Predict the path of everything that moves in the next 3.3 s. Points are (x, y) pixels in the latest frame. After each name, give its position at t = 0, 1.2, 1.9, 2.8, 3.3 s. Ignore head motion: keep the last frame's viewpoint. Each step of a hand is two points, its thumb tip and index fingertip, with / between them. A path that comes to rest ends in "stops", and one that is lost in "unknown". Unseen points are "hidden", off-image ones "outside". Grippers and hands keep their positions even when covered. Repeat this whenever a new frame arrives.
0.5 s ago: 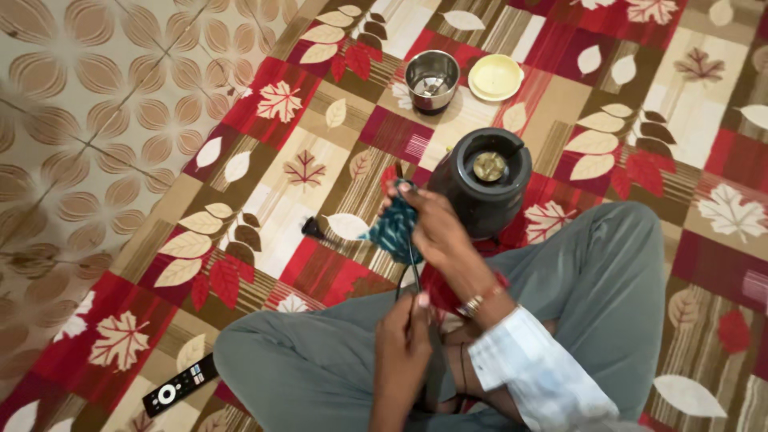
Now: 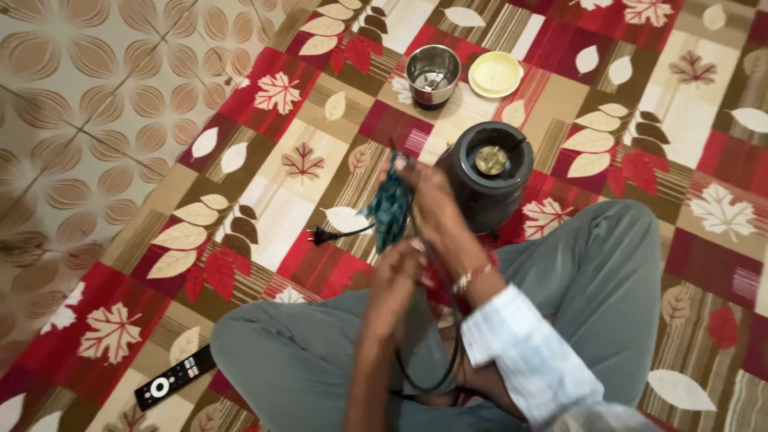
teal patterned cloth: (389, 206) (371, 172) (354, 165) (358, 172) (353, 169)
black power cord with plug: (422, 389) (385, 292) (371, 285) (377, 273) (371, 267)
left hand: (415, 245)/(426, 248) (365, 186)/(372, 192) (356, 190)/(364, 199) stops
right hand: (396, 162)/(387, 164) (372, 167)/(362, 172) (364, 127)/(355, 135) (367, 145)/(358, 154) (362, 145)/(352, 156)

